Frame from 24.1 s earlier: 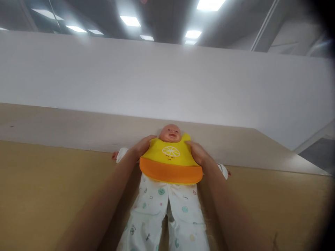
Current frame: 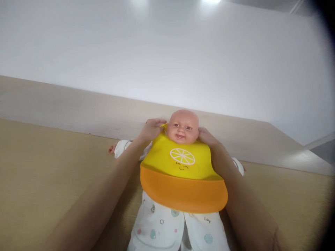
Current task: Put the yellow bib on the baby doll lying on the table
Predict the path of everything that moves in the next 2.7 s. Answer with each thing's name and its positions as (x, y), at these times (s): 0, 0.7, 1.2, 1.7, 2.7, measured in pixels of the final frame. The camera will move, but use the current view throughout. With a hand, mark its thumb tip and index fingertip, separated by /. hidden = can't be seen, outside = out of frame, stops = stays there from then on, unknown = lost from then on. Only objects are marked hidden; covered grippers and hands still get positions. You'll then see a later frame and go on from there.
yellow bib with orange pocket: (183, 172) (181, 174) (181, 172) (181, 171) (179, 164)
left hand: (165, 128)/(167, 124) (164, 129)/(170, 121) (158, 116)/(169, 121) (156, 118)/(171, 127) (159, 130)/(160, 132)
right hand: (187, 137)/(188, 136) (188, 130)/(185, 132) (190, 135)/(190, 135) (188, 137)/(185, 138) (200, 141)/(197, 142)

